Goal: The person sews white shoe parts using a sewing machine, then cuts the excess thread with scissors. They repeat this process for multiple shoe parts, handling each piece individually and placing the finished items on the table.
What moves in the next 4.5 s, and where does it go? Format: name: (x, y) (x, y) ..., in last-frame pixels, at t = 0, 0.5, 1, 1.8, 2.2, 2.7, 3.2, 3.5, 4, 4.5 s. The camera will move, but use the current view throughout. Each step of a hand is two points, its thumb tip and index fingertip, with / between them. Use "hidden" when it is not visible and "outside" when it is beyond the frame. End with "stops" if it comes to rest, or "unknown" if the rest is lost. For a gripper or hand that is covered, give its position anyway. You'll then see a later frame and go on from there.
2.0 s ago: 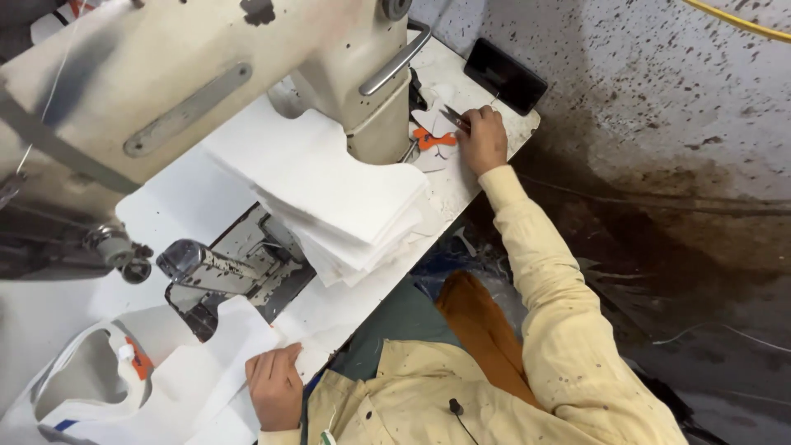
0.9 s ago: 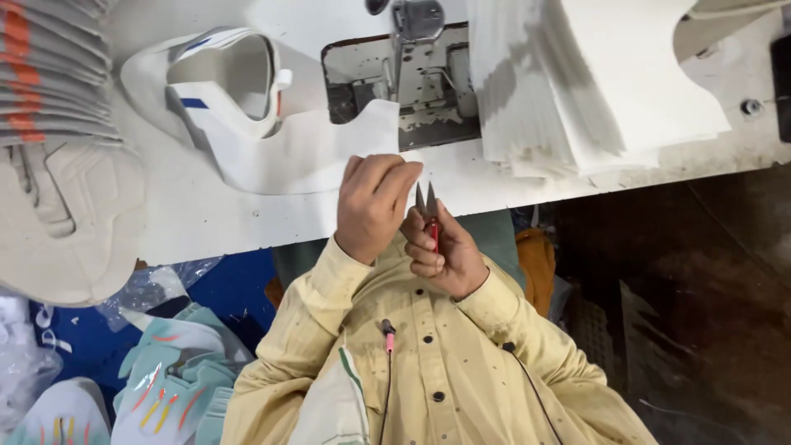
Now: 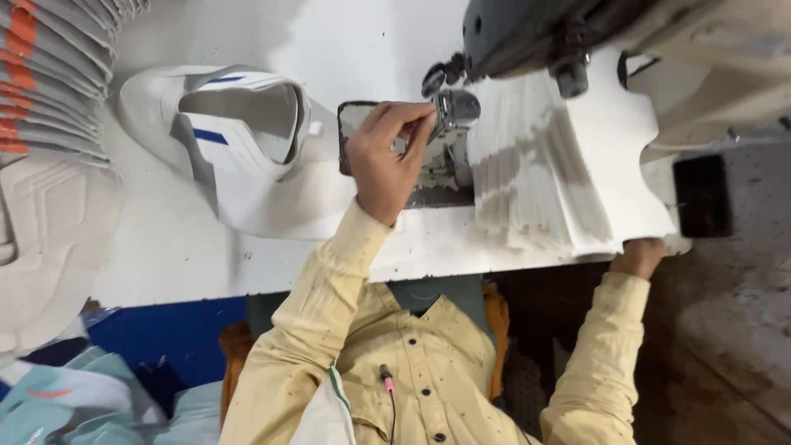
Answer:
white shoe upper with blue stripes: (216, 130) (216, 130) (216, 130) (216, 130) (216, 130) (216, 130) (216, 130) (216, 130) (265, 125) (306, 159)
white fabric lining piece: (303, 204) (303, 204) (303, 204) (303, 204) (303, 204) (303, 204) (303, 204) (335, 186) (348, 204) (357, 271)
left hand: (432, 116)/(430, 108) (429, 108)/(421, 98) (428, 108)/(416, 93) (426, 108)/(421, 78) (427, 111)/(418, 91) (327, 183)/(285, 153) (501, 152)/(442, 77) (341, 202)/(280, 166) (288, 218)/(249, 190) (326, 241)/(312, 234)
right hand: (639, 226)/(637, 216) (744, 265)/(783, 249) (502, 167)/(491, 158) (442, 95)/(449, 86) (489, 214)/(481, 213) (378, 186)/(368, 175) (399, 302)/(376, 311) (347, 190)/(337, 179) (305, 173)/(312, 149) (357, 220)/(352, 195)

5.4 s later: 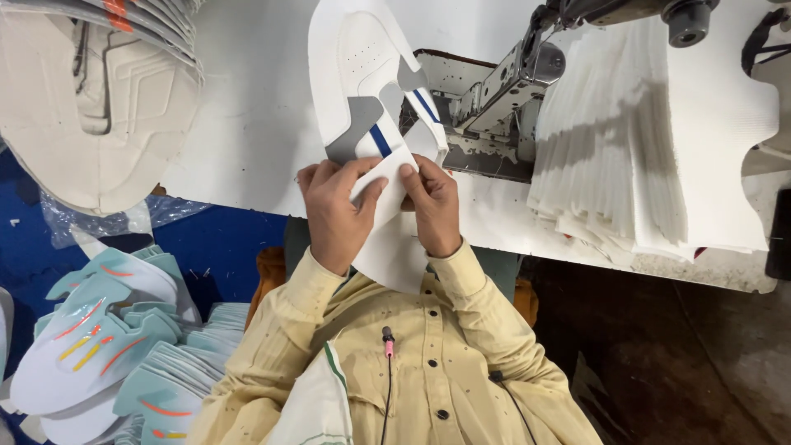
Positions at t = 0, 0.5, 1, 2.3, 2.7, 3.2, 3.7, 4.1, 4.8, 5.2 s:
white shoe upper with blue stripes: (374, 105) (445, 56) outside outside outside outside (444, 3) (446, 43) (476, 92) (469, 133)
white fabric lining piece: (392, 229) (434, 180) (438, 136) (428, 113) (431, 111) (429, 110) (452, 127) (477, 138) (468, 99) (448, 83)
left hand: (389, 181)/(378, 166) (459, 129)/(458, 76) (507, 65)/(524, 0) (500, 39)/(492, 9) (500, 50)/(493, 17) (496, 48)/(492, 11) (502, 92)/(501, 39) (498, 85)/(508, 62) (502, 181)/(528, 128) (458, 128)/(463, 103)
right hand: (404, 168)/(392, 158) (481, 125)/(506, 89) (532, 72)/(573, 31) (690, 161)/(710, 133) (763, 159)/outside outside (503, 151)/(488, 137) (546, 139)/(545, 144) (531, 166)/(544, 133) (532, 146)/(504, 156)

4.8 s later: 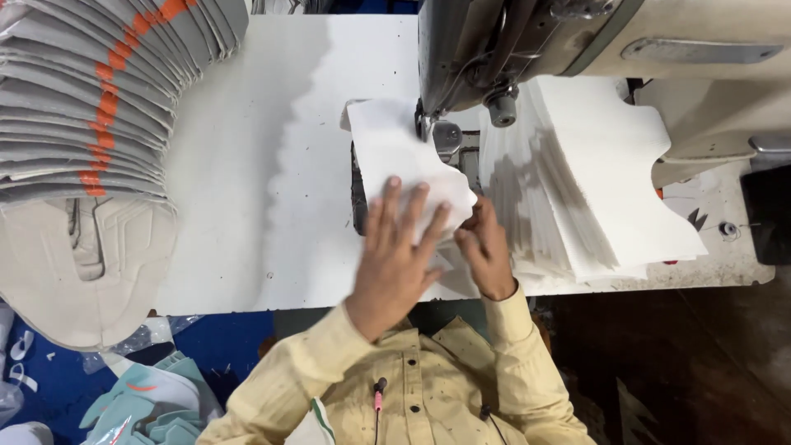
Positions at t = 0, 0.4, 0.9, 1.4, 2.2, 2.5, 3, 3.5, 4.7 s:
white shoe upper with blue stripes: (402, 173) (413, 207) (414, 204) (403, 204) (396, 180) (397, 174) (378, 187) (372, 177) (329, 156)
white fabric lining piece: (408, 173) (390, 168) (386, 162) (403, 192) (396, 165) (401, 159) (392, 140) (389, 129) (380, 158)
left hand: (434, 247)/(435, 202) (381, 214)/(378, 195) (399, 216)/(397, 184) (427, 253)/(427, 230) (409, 203)/(411, 177) (403, 196)/(408, 177) (394, 160)/(401, 141) (378, 152)/(391, 139) (399, 196)/(400, 170)
right hand: (459, 226)/(465, 195) (463, 205)/(446, 217) (464, 195)/(425, 200) (450, 207)/(441, 222) (425, 198)/(411, 204) (423, 190)/(402, 199) (404, 173)/(381, 175) (406, 158)/(375, 160) (414, 177)/(395, 184)

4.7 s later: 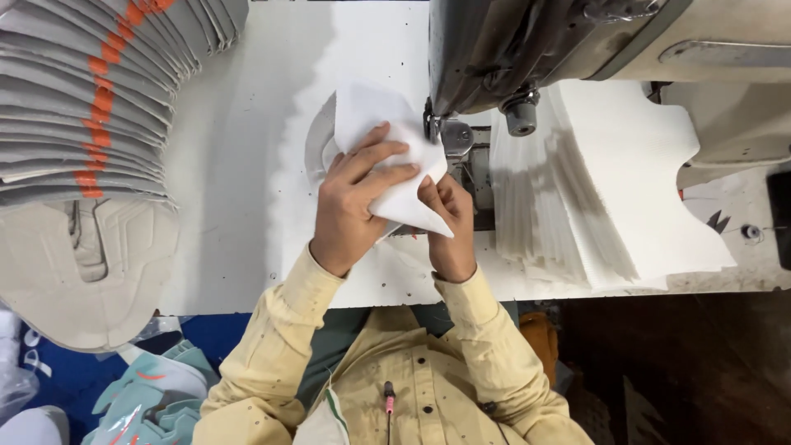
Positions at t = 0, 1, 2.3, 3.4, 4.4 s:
white shoe upper with blue stripes: (340, 155) (369, 180) (377, 196) (419, 167) (369, 131)
white fabric lining piece: (393, 158) (396, 156) (410, 164) (408, 122) (402, 119)
left hand: (412, 198)/(415, 172) (410, 208)/(387, 155) (450, 209)/(452, 186) (429, 159)/(426, 151) (424, 147)/(412, 142)
right hand: (428, 178)/(408, 184) (409, 220)/(414, 191) (458, 190)/(468, 179) (422, 189)/(416, 178) (416, 163)/(397, 147)

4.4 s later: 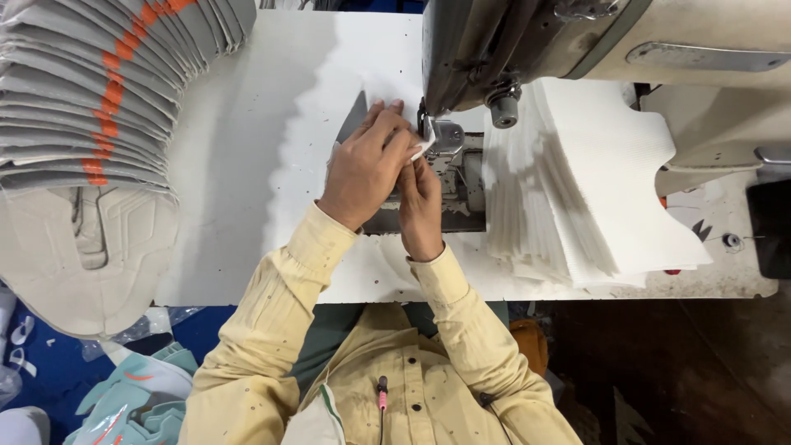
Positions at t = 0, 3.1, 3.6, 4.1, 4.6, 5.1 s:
white shoe upper with blue stripes: (365, 130) (388, 98) stops
white shoe upper with blue stripes: hidden (281, 237) (331, 250) (331, 250) (285, 241) (306, 213)
white fabric lining piece: hidden (613, 145) (612, 135) (472, 325) (423, 330) (346, 279)
left hand: (416, 144)/(404, 139) (361, 304)/(353, 291) (661, 263)/(664, 246) (456, 272)/(467, 273) (386, 330)/(378, 317) (309, 280)/(308, 277)
right hand: (409, 161)/(391, 145) outside outside (587, 173)/(587, 154) (319, 206)/(285, 195) (373, 260)/(362, 245)

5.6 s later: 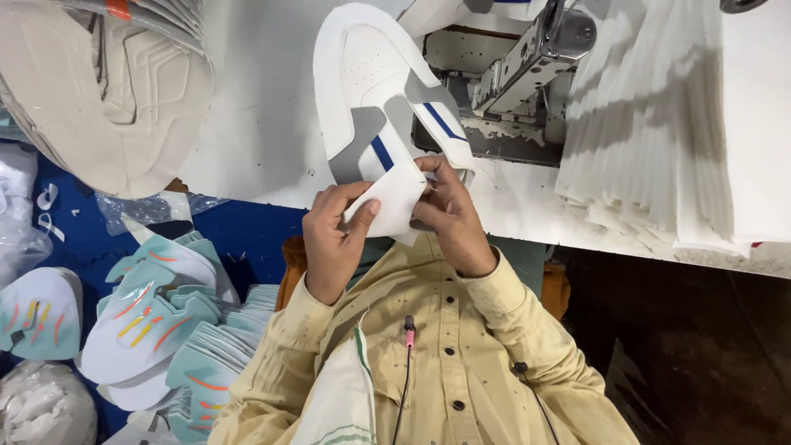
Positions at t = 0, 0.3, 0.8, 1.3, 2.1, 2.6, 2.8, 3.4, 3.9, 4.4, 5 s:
white shoe upper with blue stripes: (386, 105) (379, 108) (398, 103) outside outside outside outside outside outside outside outside
white fabric lining piece: (393, 204) (392, 203) (400, 203) (458, 157) (446, 98) (444, 96) (437, 94) (433, 87) (441, 93) (482, 132) (490, 88)
left hand: (379, 201)/(371, 188) (381, 200)/(372, 184) (397, 194)/(365, 166) (476, 98)/(484, 40) (509, 28)/outside (508, 10)/outside (505, 8)/outside (503, 2)/outside (511, 7)/outside (517, 57)/(506, 4) (507, 19)/outside
right hand: (413, 205)/(411, 170) (415, 213)/(404, 168) (430, 180)/(418, 165) (513, 83)/(567, 29) outside unknown

